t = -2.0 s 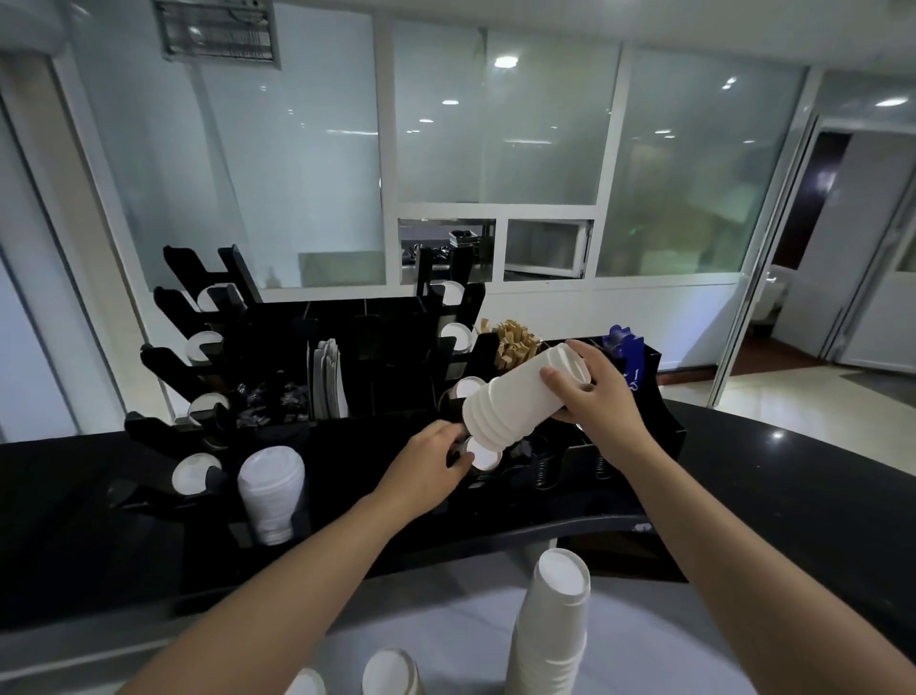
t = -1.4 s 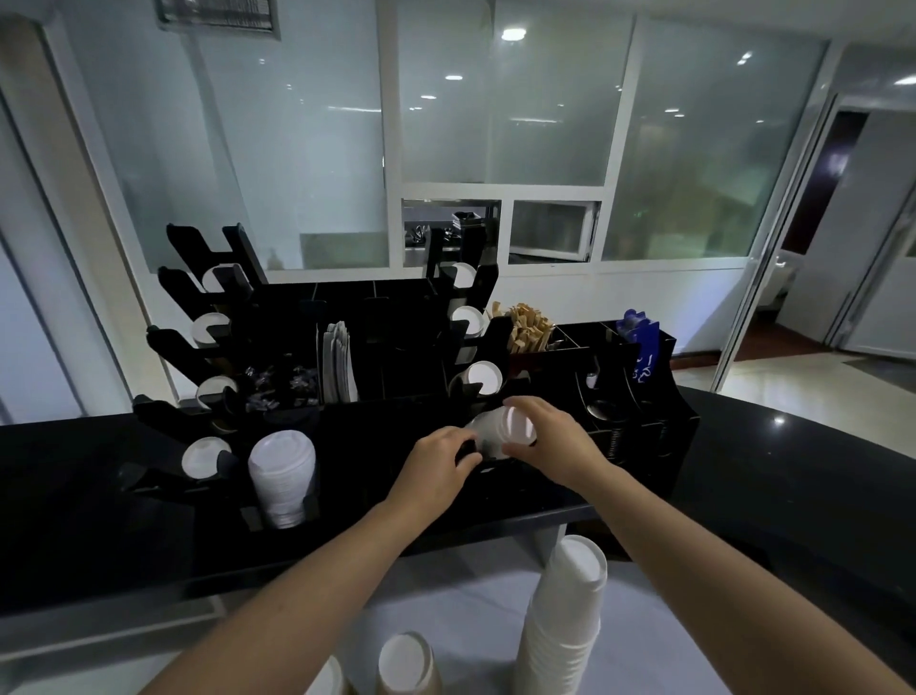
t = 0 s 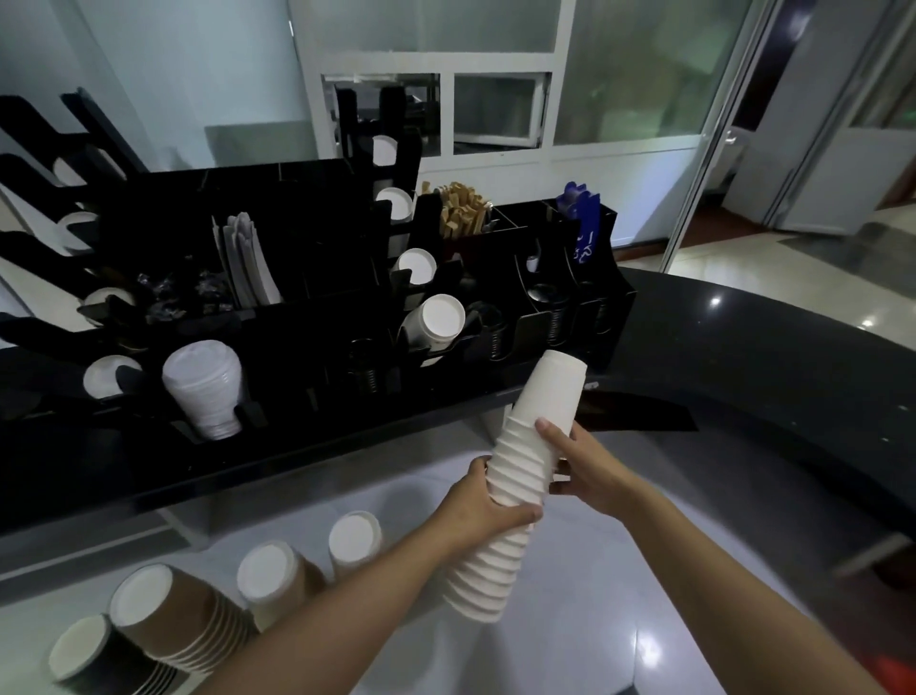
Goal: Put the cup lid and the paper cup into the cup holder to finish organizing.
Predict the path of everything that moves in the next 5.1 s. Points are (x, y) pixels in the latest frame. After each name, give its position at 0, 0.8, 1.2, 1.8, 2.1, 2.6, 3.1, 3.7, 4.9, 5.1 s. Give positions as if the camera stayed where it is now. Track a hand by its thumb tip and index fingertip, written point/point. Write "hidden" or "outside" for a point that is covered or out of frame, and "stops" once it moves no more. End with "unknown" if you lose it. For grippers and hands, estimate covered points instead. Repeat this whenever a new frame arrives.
stack of white paper cups: (544, 408) (546, 395) (545, 395) (587, 343) (596, 342) (532, 307) (466, 262) (433, 213) (414, 255) (414, 255)
stack of white paper cups: (507, 509) (514, 506) (510, 505) (534, 459) (529, 484) (495, 490) (495, 490) (495, 490) (495, 490) (495, 500)
stack of white paper cups: (482, 585) (493, 578) (486, 578) (505, 551) (508, 549) (480, 557) (480, 557) (480, 557) (480, 557) (481, 567)
left hand: (545, 511)/(503, 460) (546, 481)/(515, 454) (542, 479)/(519, 457) (552, 517)/(515, 463) (549, 531)/(516, 479) (527, 462)/(463, 394) (457, 335)/(401, 255) (386, 296)/(393, 276) (446, 398)/(431, 425) (461, 450)/(457, 467)
right hand: (533, 426)/(532, 417) (516, 456)/(529, 422) (514, 442)/(522, 421) (549, 391)/(567, 354) (562, 396)/(584, 354) (500, 370)/(521, 322) (502, 228)/(511, 209) (436, 207)/(472, 155) (493, 410)/(494, 396) (486, 509)/(501, 433)

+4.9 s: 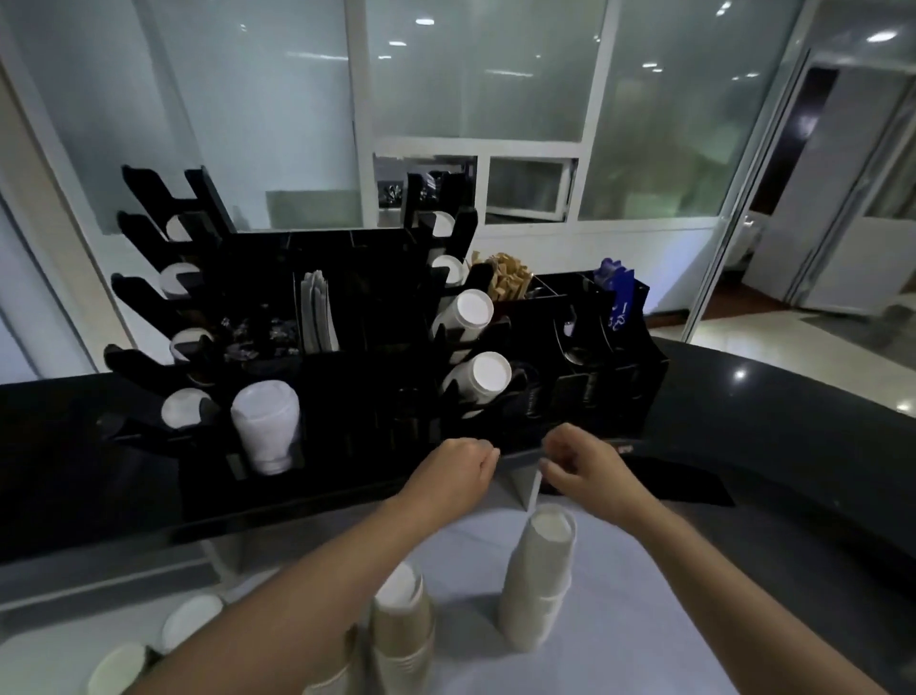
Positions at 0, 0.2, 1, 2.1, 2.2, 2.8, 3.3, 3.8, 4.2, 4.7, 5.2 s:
stack of white paper cups: (545, 549) (544, 553) (611, 504) (633, 444) (636, 446) (589, 377) (528, 312) (486, 196) (456, 225) (445, 252) (451, 258)
stack of white paper cups: (530, 613) (533, 619) (566, 619) (548, 572) (541, 586) (548, 555) stops
left hand: (494, 449)/(478, 475) (505, 502)/(501, 519) (594, 597)/(568, 565) (566, 617)/(537, 565) (557, 633)/(530, 581) (581, 446)/(521, 385) (500, 375)/(464, 290) (424, 295)/(428, 255) (418, 296)/(426, 256) (420, 297)/(423, 257) (439, 348)/(440, 324)
right hand: (538, 464)/(540, 450) (526, 566)/(541, 489) (604, 509)/(589, 506) (606, 475)/(632, 452) (610, 478)/(629, 455) (576, 391)/(571, 368) (570, 283)/(557, 282) (507, 179)/(534, 160) (455, 208)/(481, 179) (442, 264)/(450, 228) (503, 334)/(498, 299)

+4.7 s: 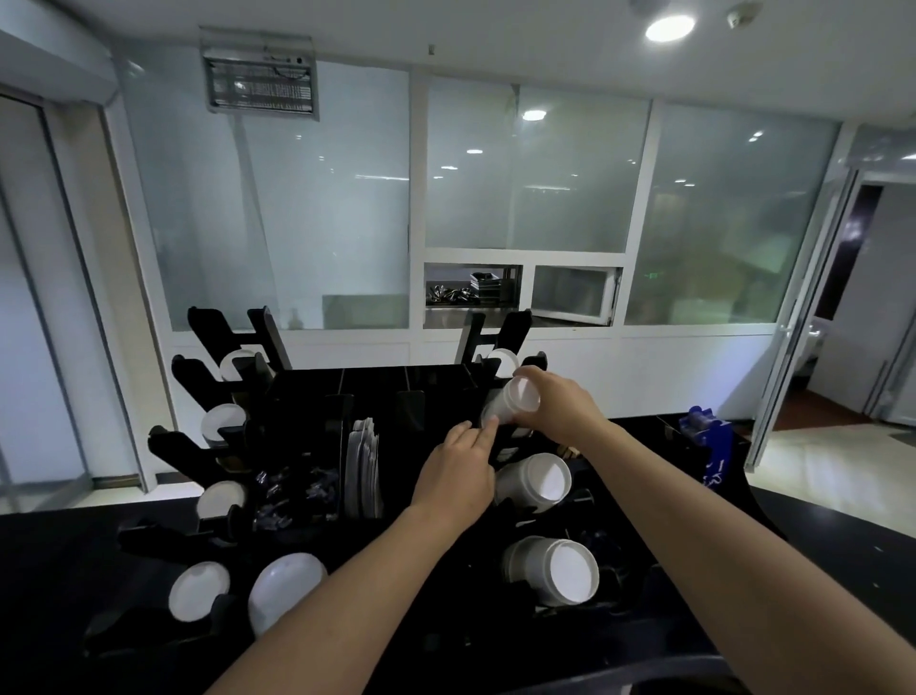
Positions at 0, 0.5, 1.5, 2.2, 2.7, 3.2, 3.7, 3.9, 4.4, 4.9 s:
stack of white paper cups: outside outside outside (581, 367) (528, 305) (501, 347) (498, 349) (507, 343) stops
left hand: (482, 459)/(487, 410) (510, 543)/(510, 504) outside (486, 436)/(491, 400) (497, 380)/(493, 344) (480, 390)/(490, 348) (487, 389)/(491, 346) (489, 428)/(491, 389) outside outside
right hand: (508, 416)/(516, 373) (595, 535)/(586, 484) outside (605, 363)/(603, 286) (536, 304)/(530, 250) (499, 347)/(491, 309) (502, 351)/(492, 311) (511, 367)/(504, 330) outside outside

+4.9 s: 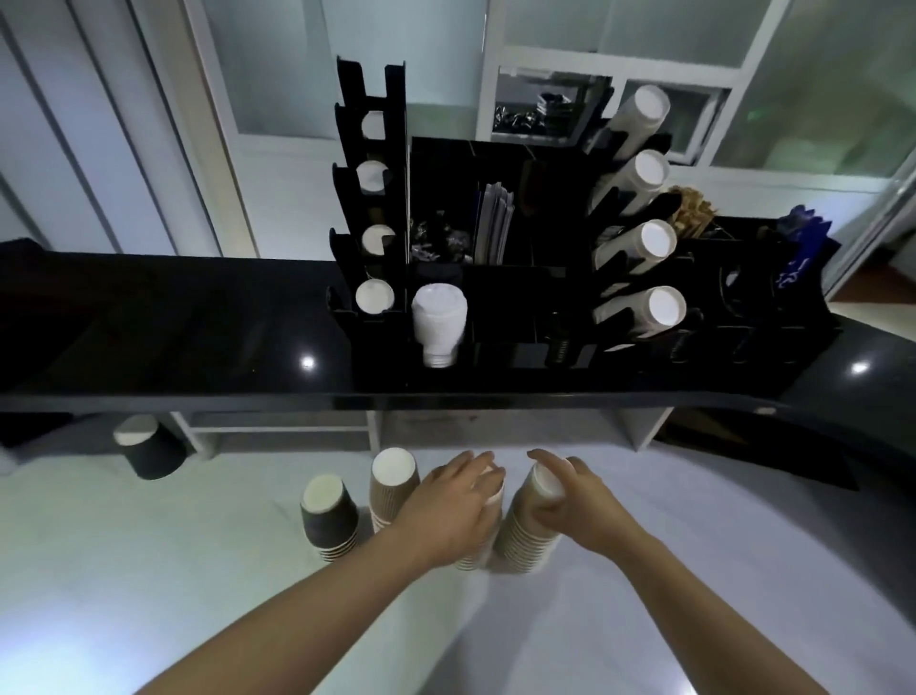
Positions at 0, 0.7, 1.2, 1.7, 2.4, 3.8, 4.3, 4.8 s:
stack of tan paper cups: (532, 520) (543, 349) (407, 64) outside (370, 66) stops
stack of tan paper cups: (482, 533) (482, 533) (482, 533) (482, 533) (482, 533) (482, 533) (459, 516) (424, 282)
left hand: (490, 502)/(499, 463) (450, 379)/(461, 336) (321, 194)/(334, 147) (279, 107)/(292, 103) (335, 149)/(348, 99) (391, 397)/(409, 382) (402, 454)/(422, 440) (376, 280)/(391, 276)
right hand: (536, 514)/(528, 453) (544, 333)/(547, 234) (412, 32)/outside outside (359, 63)/outside (456, 402)/(452, 405) (465, 496)/(456, 453) (443, 241)/(420, 183)

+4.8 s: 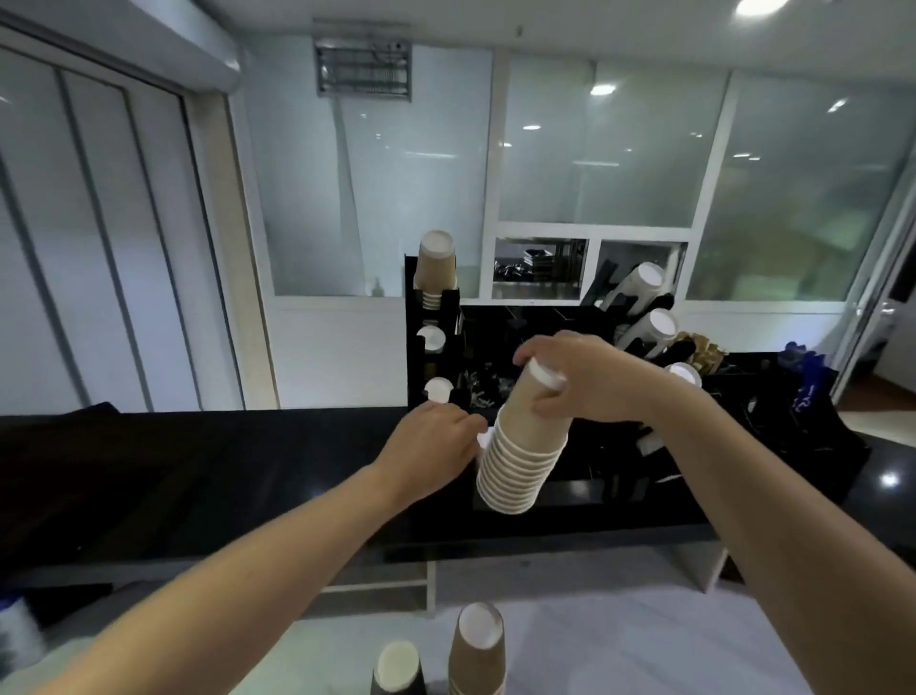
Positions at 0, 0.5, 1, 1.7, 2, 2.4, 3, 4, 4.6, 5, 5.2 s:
stack of tan paper cups: (525, 437) (464, 285) (436, 284) (425, 313) (427, 315) (433, 307) stops
stack of brown paper cups: (478, 651) hidden hidden hidden hidden hidden (469, 669) (452, 374) (445, 344) (436, 360) (434, 359)
left hand: (468, 434)/(478, 429) (411, 339)/(418, 332) (410, 358)/(411, 324) (405, 368)/(411, 330) (403, 370)/(411, 331) (415, 419)/(420, 384) (417, 646)/(424, 604) (395, 411)/(403, 378) (413, 408)/(415, 375) (410, 415)/(418, 380) (410, 419)/(418, 383)
right hand: (536, 402)/(512, 358) (477, 263)/(466, 217) (443, 272)/(437, 237) (427, 322)/(416, 291) (427, 324)/(416, 286) (454, 387)/(453, 346) (463, 672)/(453, 597) (459, 364)/(460, 282) (439, 344)/(440, 286) (434, 371)/(425, 320) (430, 373)/(420, 322)

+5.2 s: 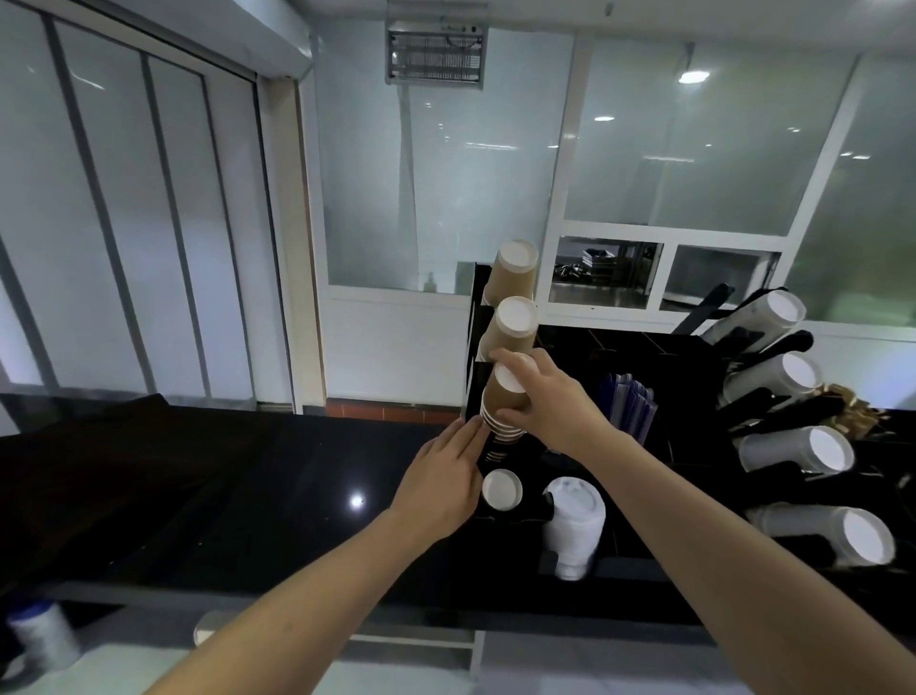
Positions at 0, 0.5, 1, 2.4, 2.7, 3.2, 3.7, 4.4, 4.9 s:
stack of black paper cups: hidden hidden hidden outside (512, 571) (512, 481) (501, 489) (503, 499) (503, 499)
left hand: (473, 466)/(485, 422) (474, 465)/(484, 420) (472, 480)/(482, 435) (421, 655)/(432, 596) (459, 544)/(467, 495) (470, 516)/(477, 471) (466, 523)/(477, 476) (512, 537)/(520, 493) outside/(765, 642)
right hand: (501, 414)/(494, 352) (509, 414)/(505, 352) (514, 425)/(521, 365) outside/(443, 620) (519, 558)/(503, 478) (519, 483)/(507, 421) (502, 509)/(483, 459) (546, 518)/(548, 470) outside/(823, 643)

